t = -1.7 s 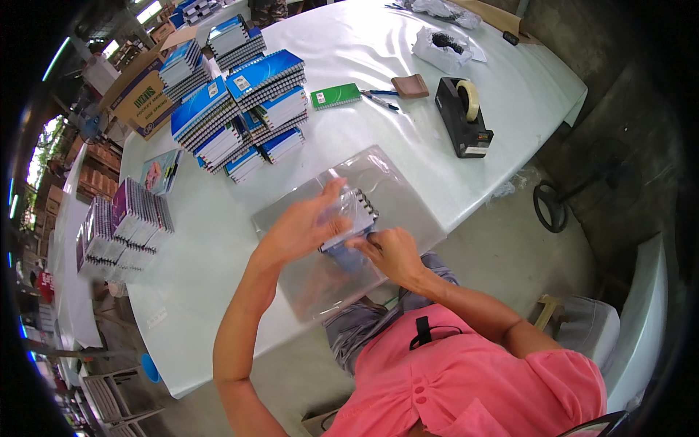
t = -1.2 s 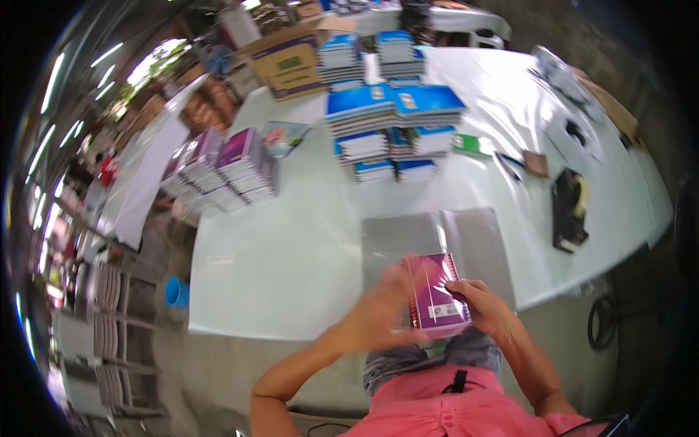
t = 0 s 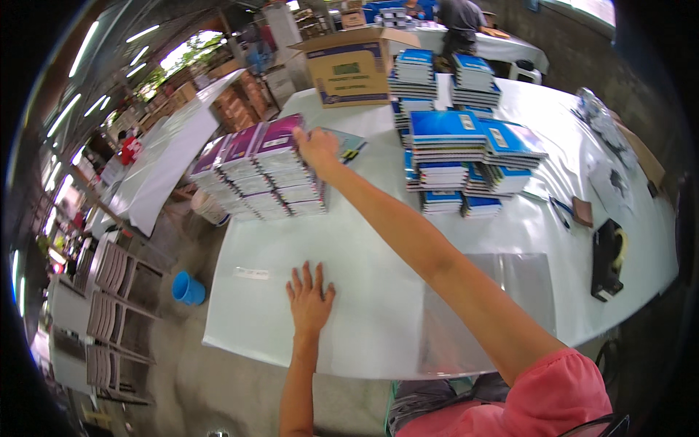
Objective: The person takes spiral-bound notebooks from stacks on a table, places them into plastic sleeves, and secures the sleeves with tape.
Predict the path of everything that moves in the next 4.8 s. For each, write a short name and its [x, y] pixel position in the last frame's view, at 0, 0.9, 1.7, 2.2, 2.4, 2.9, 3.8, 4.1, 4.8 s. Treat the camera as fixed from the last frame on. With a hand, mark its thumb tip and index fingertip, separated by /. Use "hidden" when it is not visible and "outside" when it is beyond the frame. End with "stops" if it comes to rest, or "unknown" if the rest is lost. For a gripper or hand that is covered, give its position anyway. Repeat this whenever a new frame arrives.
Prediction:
stack of blue spiral notebooks: [511, 142] [485, 143] [534, 283] [498, 314] [491, 314] [483, 314] [494, 307] [497, 309] [498, 311]
left hand: [329, 288]/[317, 266] [395, 258]/[381, 226] [483, 319]/[440, 217] [495, 334]/[459, 266] [490, 335]/[458, 269] [453, 329]/[437, 294] [476, 296]/[467, 283] [479, 302]/[468, 287] [441, 370]/[456, 341]
right hand: [297, 132]/[313, 140] [504, 135]/[510, 147] [529, 282]/[509, 231] [478, 341]/[501, 279] [474, 338]/[497, 282] [479, 338]/[496, 287] [504, 298]/[499, 297] [512, 296]/[503, 294] [526, 330]/[530, 315]

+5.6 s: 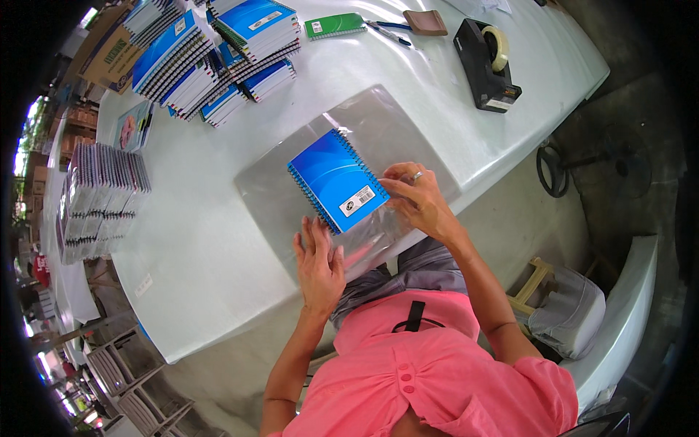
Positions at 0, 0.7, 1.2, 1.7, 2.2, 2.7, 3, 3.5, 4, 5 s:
clear plastic wrapping sheet: [347, 191] [345, 178] [347, 185] [349, 200] [332, 201] [326, 195] [322, 187] [312, 216] [314, 226] [329, 199]
left hand: [338, 248]/[316, 218] [326, 279]/[330, 251] [321, 280]/[322, 254] [291, 276]/[263, 243] [327, 164]/[278, 154] [337, 186]/[283, 157] [337, 187]/[280, 156] [313, 205]/[265, 171] [287, 253]/[261, 230] [343, 276]/[367, 259]
right hand: [389, 204]/[381, 186] [422, 166]/[436, 150] [423, 172]/[434, 158] [433, 163]/[437, 161] [342, 220]/[348, 208] [339, 117]/[310, 103] [308, 94]/[301, 88] [356, 207]/[348, 205] [352, 200]/[345, 203] [331, 224]/[338, 209]

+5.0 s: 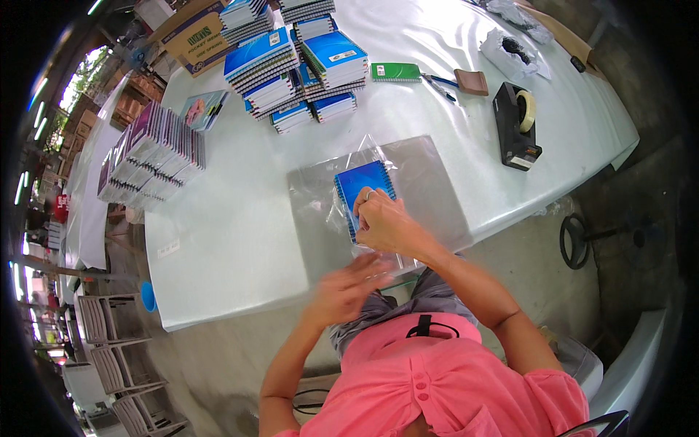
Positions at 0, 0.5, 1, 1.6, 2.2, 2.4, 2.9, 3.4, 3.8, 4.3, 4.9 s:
left hand: [359, 282]/[384, 268] [341, 168]/[371, 136] [353, 201]/[378, 188] [356, 197]/[376, 180] [357, 191]/[385, 169] [360, 194]/[385, 149] [359, 189]/[389, 136] [360, 194]/[387, 131] [362, 194]/[379, 128] [364, 192]/[378, 129] [347, 215]/[327, 191]
right hand: [360, 237]/[368, 226] [372, 227]/[378, 227] [408, 212]/[387, 204] [412, 210]/[385, 210] [414, 215]/[387, 216] [408, 216]/[383, 215] [532, 140]/[531, 146] [529, 164]/[527, 165] [386, 203]/[400, 201] [376, 208]/[391, 187] [378, 217]/[390, 165]

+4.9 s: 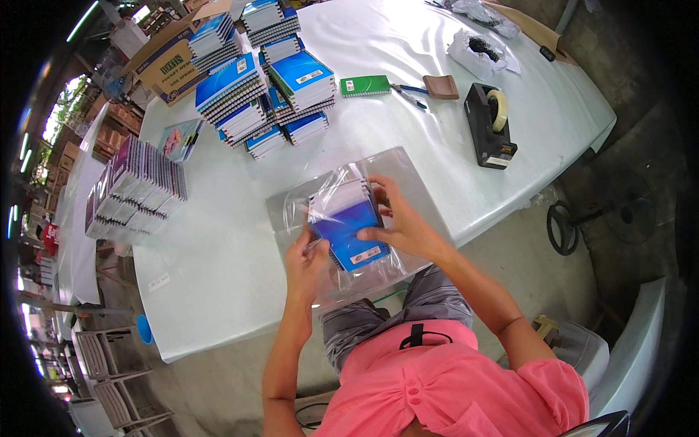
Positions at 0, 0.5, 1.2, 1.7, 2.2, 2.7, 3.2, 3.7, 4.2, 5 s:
left hand: [327, 236]/[305, 213] [325, 261]/[355, 229] [328, 269]/[302, 233] [341, 256]/[337, 226] [340, 250]/[335, 225] [338, 237]/[334, 215] [333, 220]/[337, 202] [332, 246]/[338, 206] [333, 259]/[344, 214] [328, 258]/[342, 213]
right hand: [357, 235]/[364, 182] [389, 227]/[362, 191] [391, 195]/[382, 176] [374, 250]/[358, 215] [364, 243]/[359, 223] [356, 229]/[357, 215] [358, 215]/[342, 204] [379, 242]/[345, 226] [503, 131]/[508, 132] [504, 158]/[508, 166]

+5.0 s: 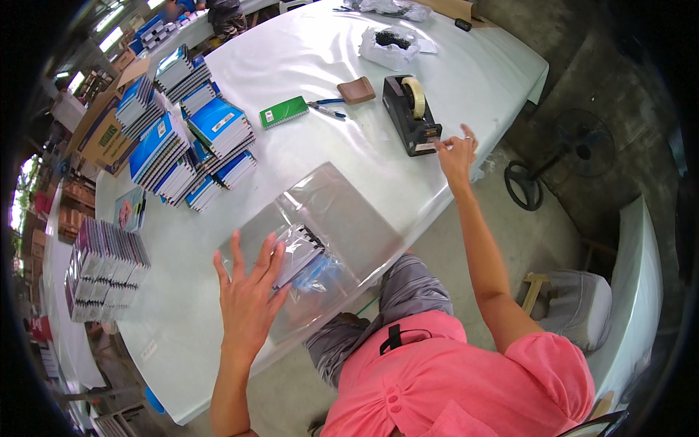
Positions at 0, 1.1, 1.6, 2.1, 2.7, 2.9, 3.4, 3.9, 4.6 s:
stack of blue spiral notebooks: [301, 259] [301, 255] [300, 253] [301, 244] [302, 229] [280, 258] [283, 266] stops
clear plastic wrapping sheet: [303, 259] [301, 255] [300, 253] [301, 244] [304, 231] [283, 258] stops
left hand: [281, 289]/[280, 244] [301, 273]/[283, 224] [301, 253]/[295, 216] [258, 214]/[246, 189] [215, 277]/[210, 242] [240, 276]/[203, 233] [239, 237]/[220, 207] [255, 297]/[230, 270] [286, 284]/[275, 259]
right hand: [436, 142]/[443, 148] [305, 267]/[318, 279] [306, 269]/[325, 263] [293, 306]/[278, 294] [320, 261]/[301, 202] [326, 257]/[286, 199] [319, 226]/[315, 225] [330, 236]/[318, 217] [307, 273]/[286, 257]

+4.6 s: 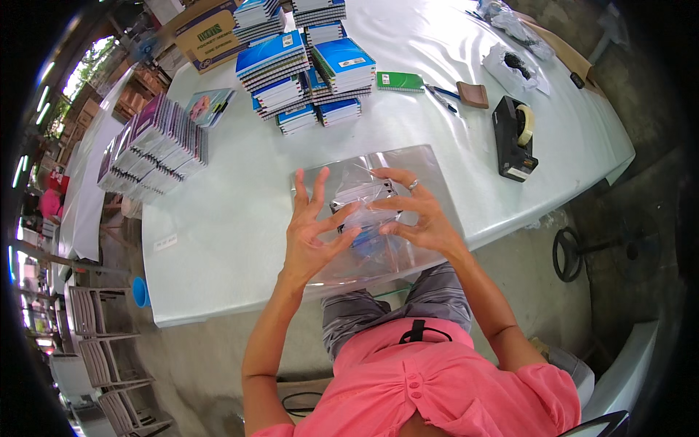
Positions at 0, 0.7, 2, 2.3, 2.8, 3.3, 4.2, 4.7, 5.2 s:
left hand: [352, 234]/[355, 206] [347, 236]/[347, 204] [355, 226]/[358, 200] [354, 220]/[359, 197] [351, 204]/[358, 178] [356, 225]/[362, 189] [346, 234]/[361, 197] stops
right hand: [381, 232]/[372, 208] [406, 219]/[396, 195] [394, 212]/[391, 195] [373, 213]/[381, 202] [372, 204]/[360, 185] [374, 204]/[360, 190] [526, 147]/[528, 154] [535, 166]/[529, 165] [392, 208]/[386, 225]

